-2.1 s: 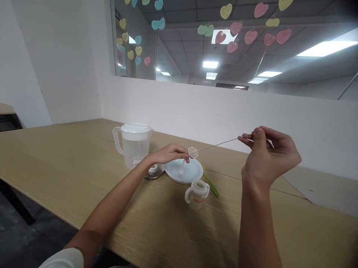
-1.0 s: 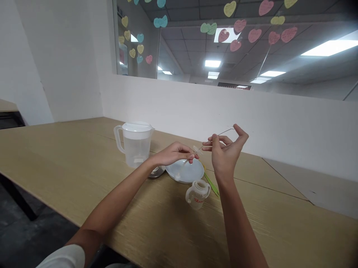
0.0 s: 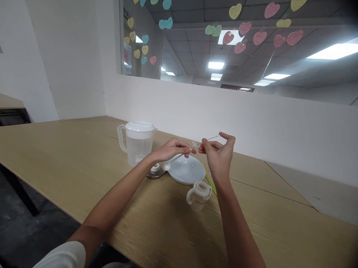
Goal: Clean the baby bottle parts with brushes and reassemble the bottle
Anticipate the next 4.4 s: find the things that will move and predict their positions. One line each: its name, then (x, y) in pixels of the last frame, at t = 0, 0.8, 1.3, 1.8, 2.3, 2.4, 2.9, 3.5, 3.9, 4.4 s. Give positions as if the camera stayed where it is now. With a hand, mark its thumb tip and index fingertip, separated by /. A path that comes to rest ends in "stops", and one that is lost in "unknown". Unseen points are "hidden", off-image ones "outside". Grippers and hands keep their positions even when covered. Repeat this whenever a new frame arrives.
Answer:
thin wire straw brush: (199, 144) (188, 150) (215, 146) (253, 145) (189, 159) (190, 159) (184, 155) (171, 154) (183, 155) (189, 165)
weighted bottle straw: (181, 155) (181, 154) (184, 155) (173, 145) (171, 143) (171, 145) (170, 146) (170, 145) (171, 146) (176, 153)
left hand: (193, 151)/(189, 158) (193, 150)/(187, 158) (193, 155)/(185, 163) (180, 144)/(178, 151) (179, 140)/(180, 145) (179, 141)/(180, 146) (179, 141)/(180, 146) (178, 141)/(178, 146) (180, 143)/(181, 147) (182, 150)/(182, 155)
right hand: (204, 139)/(218, 135) (197, 140)/(196, 142) (236, 136)/(244, 135) (288, 147)/(302, 148) (204, 149)/(203, 148) (207, 151)/(207, 150) (201, 150)/(202, 147) (181, 154)/(179, 154) (201, 153)/(201, 151) (204, 161)/(203, 159)

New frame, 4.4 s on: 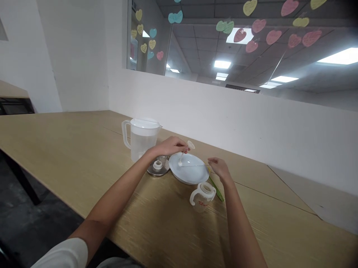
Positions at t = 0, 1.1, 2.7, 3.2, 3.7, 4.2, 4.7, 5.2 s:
weighted bottle straw: (183, 152) (187, 171) (225, 174) (218, 180) (206, 194) stops
white screw collar ring: (158, 165) (158, 165) (158, 165) (158, 165) (165, 159) (196, 157) (194, 152) (193, 148)
clear silicone nipple: hidden hidden hidden (161, 157) (172, 155) (192, 150) (192, 149) (192, 144)
left hand: (189, 150)/(188, 154) (183, 174)/(185, 173) unknown
right hand: (209, 162)/(207, 160) (210, 152)/(207, 150) (219, 161)/(218, 162) (210, 175)/(214, 174) (199, 177)/(207, 175) (185, 159)/(185, 159) (188, 155)/(183, 147) (186, 150)/(185, 137)

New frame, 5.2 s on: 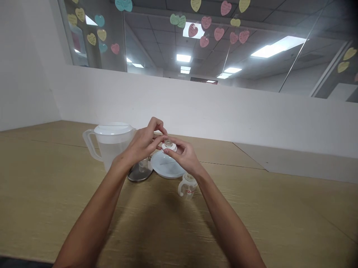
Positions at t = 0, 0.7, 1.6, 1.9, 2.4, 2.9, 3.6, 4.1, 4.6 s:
white screw collar ring: (169, 147) (178, 144) (179, 143) (186, 147) (192, 170) (192, 175) stops
clear silicone nipple: (168, 143) (178, 138) (185, 139) (191, 141) (192, 163) (192, 168) (192, 169) (192, 170) hidden
left hand: (167, 137)/(162, 131) (176, 140)/(179, 128) (184, 149)/(186, 134) (187, 166)/(184, 135) (194, 189)/(192, 173) (192, 189)/(190, 177) (191, 193)/(190, 176) (192, 195)/(189, 179) (191, 194)/(187, 180)
right hand: (164, 149)/(161, 137) (174, 142)/(174, 140) (180, 142)/(179, 139) (188, 145)/(187, 140) (192, 166)/(188, 163) (194, 172)/(188, 168) (189, 169)/(190, 169) (194, 173)/(191, 169) (190, 172)/(193, 170)

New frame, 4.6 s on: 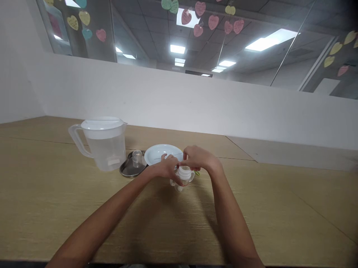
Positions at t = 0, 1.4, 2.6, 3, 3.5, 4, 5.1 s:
clear bottle cap: (137, 158) (137, 158) (135, 159) (151, 138) (188, 158) (188, 161) (186, 163)
left hand: (184, 187)/(180, 174) (183, 186)/(176, 176) (141, 156)/(141, 154) (154, 140)/(154, 132) (187, 164)/(192, 155) (189, 169)/(188, 162) (178, 169)/(181, 155)
right hand: (183, 166)/(186, 164) (182, 171)/(182, 165) (186, 165)/(188, 154) (189, 155)/(190, 146) (187, 167)/(182, 153) (187, 172)/(186, 163) (188, 173)/(184, 155)

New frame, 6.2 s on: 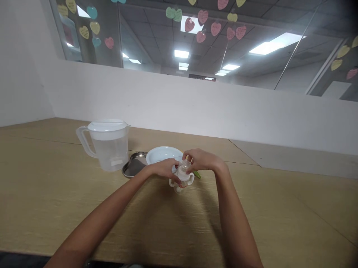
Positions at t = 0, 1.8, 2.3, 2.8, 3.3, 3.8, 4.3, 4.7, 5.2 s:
clear bottle cap: (185, 166) (190, 154) (179, 161) hidden hidden hidden hidden hidden hidden
left hand: (181, 184)/(184, 175) (180, 189)/(183, 178) (179, 192)/(181, 178) (178, 192)/(184, 179) (178, 191)/(181, 183) (179, 193)/(180, 182) (180, 193)/(181, 185) (180, 193)/(184, 182) (182, 193)/(188, 180)
right hand: (188, 174)/(184, 163) (192, 159)/(189, 149) (174, 162)/(172, 160) (174, 167)/(176, 169) (177, 177)/(184, 174) (179, 182)/(179, 176) (180, 170)/(188, 170) (191, 169)/(188, 172) (190, 167)/(184, 171)

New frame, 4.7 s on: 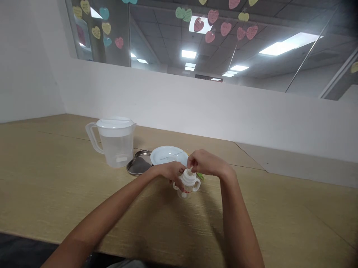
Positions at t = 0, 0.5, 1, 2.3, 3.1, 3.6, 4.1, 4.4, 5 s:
weighted bottle straw: hidden hidden (186, 188) (173, 151) (167, 160) (170, 163) stops
white screw collar ring: (189, 177) (189, 176) (197, 154) (204, 143) (200, 145) (188, 147) (180, 141) (179, 147) (172, 146)
clear silicone nipple: (190, 171) (190, 170) (202, 150) (209, 139) (204, 141) (191, 143) (187, 139) (185, 144) (193, 149)
left hand: (184, 193)/(188, 182) (186, 193)/(192, 180) (195, 173)/(196, 157) (176, 142)/(176, 136) (163, 153)/(166, 146) (181, 144)/(185, 139) (189, 146)/(186, 141) (185, 155)/(183, 145) (172, 158)/(176, 142)
right hand: (196, 170)/(192, 172) (195, 167)/(189, 171) (205, 148)/(202, 147) (213, 136)/(211, 136) (208, 137)/(206, 139) (194, 139)/(192, 142) (181, 136)/(191, 149) (181, 142)/(186, 153) (188, 143)/(193, 158)

